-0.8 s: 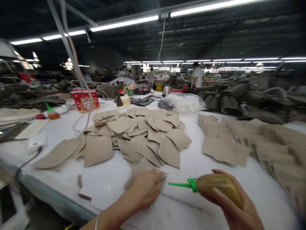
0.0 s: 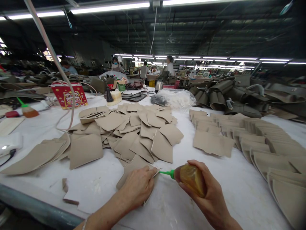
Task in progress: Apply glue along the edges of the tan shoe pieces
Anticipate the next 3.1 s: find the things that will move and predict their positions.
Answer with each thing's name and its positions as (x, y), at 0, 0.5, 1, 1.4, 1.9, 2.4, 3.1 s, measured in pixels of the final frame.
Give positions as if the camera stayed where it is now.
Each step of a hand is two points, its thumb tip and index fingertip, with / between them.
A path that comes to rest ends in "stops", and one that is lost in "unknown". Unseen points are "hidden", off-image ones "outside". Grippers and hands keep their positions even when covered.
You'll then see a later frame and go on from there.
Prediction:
glue bottle with green nozzle: (189, 178) (190, 178) (190, 178) (190, 183) (187, 199) (189, 192) (189, 189)
left hand: (152, 177)/(159, 172) (152, 178)/(160, 172) (152, 179)/(159, 171) (151, 181)/(157, 172) (151, 184)/(157, 173) (152, 185)/(157, 174) (151, 182)/(157, 174)
right hand: (184, 179)/(189, 164) (185, 177)/(191, 163) (187, 179)/(191, 165) (185, 187)/(190, 171) (184, 200)/(186, 179) (184, 198)/(188, 178) (186, 189)/(190, 172)

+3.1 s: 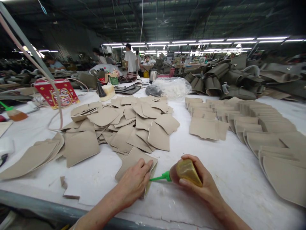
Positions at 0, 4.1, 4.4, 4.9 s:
glue bottle with green nozzle: (185, 173) (209, 172) (206, 175) (195, 174)
tan shoe piece: (136, 169) (215, 133) stops
tan shoe piece: (159, 136) (133, 178) (129, 178) (128, 176)
left hand: (148, 171)/(154, 163) (136, 183)/(136, 165) (141, 191)/(142, 172) (140, 189)/(144, 175)
right hand: (181, 174)/(185, 157) (210, 168)/(205, 154) (206, 171)/(204, 156) (191, 173)/(195, 156)

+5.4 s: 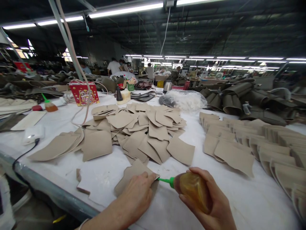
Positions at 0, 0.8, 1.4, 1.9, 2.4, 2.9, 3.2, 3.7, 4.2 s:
glue bottle with green nozzle: (192, 189) (194, 187) (194, 194) (195, 195) (188, 217) (193, 208) (193, 201) (196, 190) (195, 199)
tan shoe piece: (136, 181) (138, 180) (139, 181) (139, 185) (138, 187) (138, 186) (138, 185) (140, 184) (141, 185)
left hand: (145, 190)/(158, 179) (150, 188)/(158, 181) stops
right hand: (185, 190)/(191, 172) (188, 189)/(194, 173) (189, 191)/(195, 176) (188, 199)/(194, 182) (186, 214)/(189, 192) (187, 215)/(192, 192) (187, 202)/(194, 184) (190, 193)/(197, 176) (190, 196)/(195, 180)

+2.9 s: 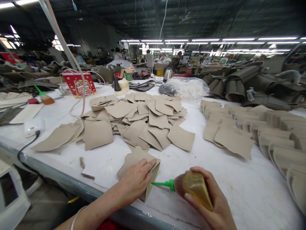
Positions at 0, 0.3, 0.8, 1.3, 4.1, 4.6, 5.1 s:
glue bottle with green nozzle: (192, 188) (193, 182) (196, 172) (195, 180) hidden hidden hidden
tan shoe piece: (138, 170) (138, 169) (139, 169) (139, 169) (238, 154) stops
tan shoe piece: (181, 138) (181, 138) (181, 138) (181, 138) (123, 165) stops
left hand: (150, 171)/(159, 162) (151, 171)/(159, 163) (150, 171)/(161, 163) (151, 172)/(160, 163) (130, 173)/(137, 165) (135, 176)/(137, 163) (133, 162)/(143, 162)
right hand: (187, 194)/(192, 174) (187, 183)/(194, 167) (190, 175)/(197, 160) (189, 178)/(195, 163) unknown

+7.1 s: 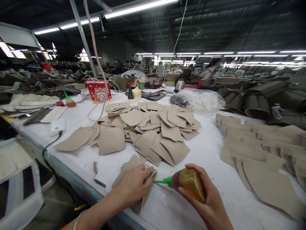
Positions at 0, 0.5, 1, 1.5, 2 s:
glue bottle with green nozzle: (188, 183) (183, 204) (187, 195) (189, 190) (189, 185)
right hand: (181, 188)/(186, 171) (180, 201)/(184, 180) (181, 200)/(187, 180) (182, 193)/(189, 175) (183, 185)/(189, 169)

